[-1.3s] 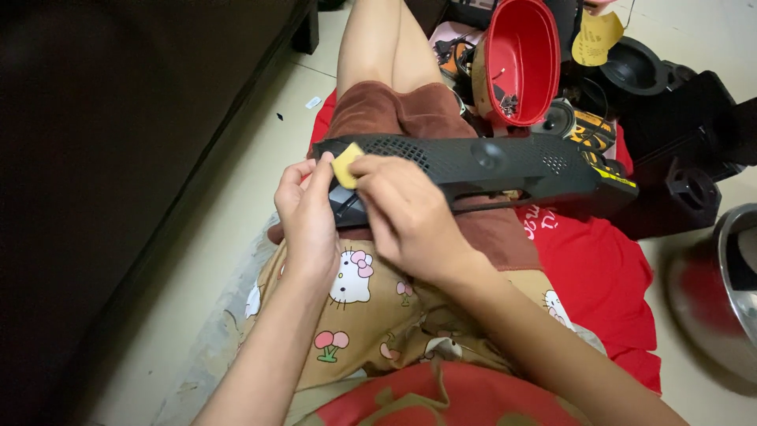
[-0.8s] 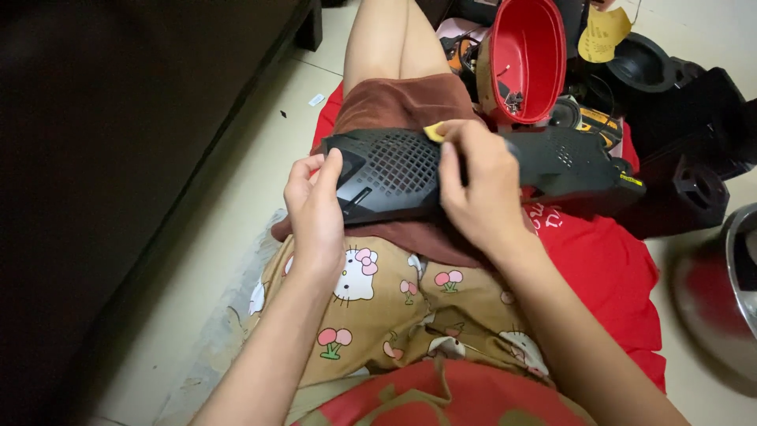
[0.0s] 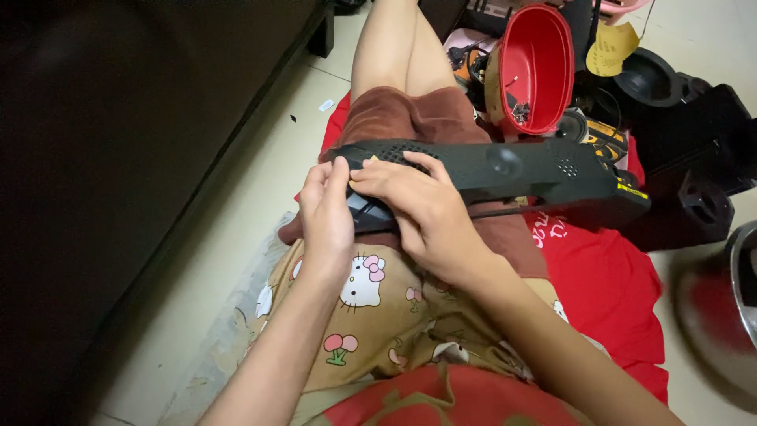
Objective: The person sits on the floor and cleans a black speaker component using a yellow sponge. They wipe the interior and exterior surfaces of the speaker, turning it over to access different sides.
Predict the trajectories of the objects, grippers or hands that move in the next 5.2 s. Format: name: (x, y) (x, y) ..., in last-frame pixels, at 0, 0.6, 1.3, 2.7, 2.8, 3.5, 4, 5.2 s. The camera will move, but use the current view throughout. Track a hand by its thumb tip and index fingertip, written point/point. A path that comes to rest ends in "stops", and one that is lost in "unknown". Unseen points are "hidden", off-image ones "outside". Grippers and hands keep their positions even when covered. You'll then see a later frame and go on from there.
long black speaker housing: (467, 180) (471, 175) (464, 170) (490, 179) (494, 176) (500, 170) (501, 166) (446, 177)
small yellow sponge: (367, 169) (391, 166) (428, 138) (444, 157) (446, 155) (458, 144) (467, 136) (438, 142)
left hand: (332, 159)/(346, 169) (338, 158)/(348, 159) (328, 160)/(327, 153) (462, 122)/(454, 120) (463, 138)/(448, 117) (453, 103)/(452, 91) (441, 95)/(440, 80) (343, 154)/(293, 157)
right hand: (389, 188)/(351, 189) (417, 183)/(374, 175) (420, 161)/(411, 136) (428, 181)/(421, 161) (431, 174)/(425, 163) (449, 183)/(452, 165) (447, 169)/(451, 143) (433, 149)/(424, 137)

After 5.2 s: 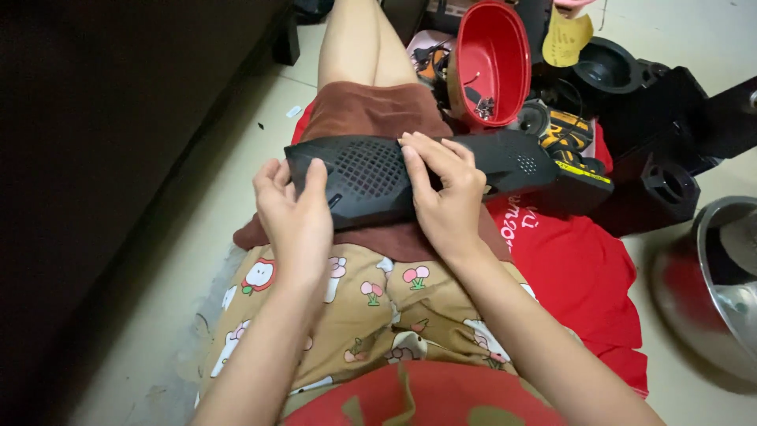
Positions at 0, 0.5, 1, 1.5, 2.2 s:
long black speaker housing: (421, 175) (433, 181) (439, 177) (433, 168) (439, 180)
small yellow sponge: (413, 142) (393, 156) (381, 164) (388, 166) (398, 169)
left hand: (323, 155)/(275, 159) (328, 160)/(313, 161) (335, 159)/(308, 154) (316, 151)/(295, 152) (320, 164)/(305, 159)
right hand: (408, 149)/(399, 138) (391, 169)/(382, 159) (374, 186)/(367, 169) (354, 157)/(347, 154) (389, 191)/(384, 171)

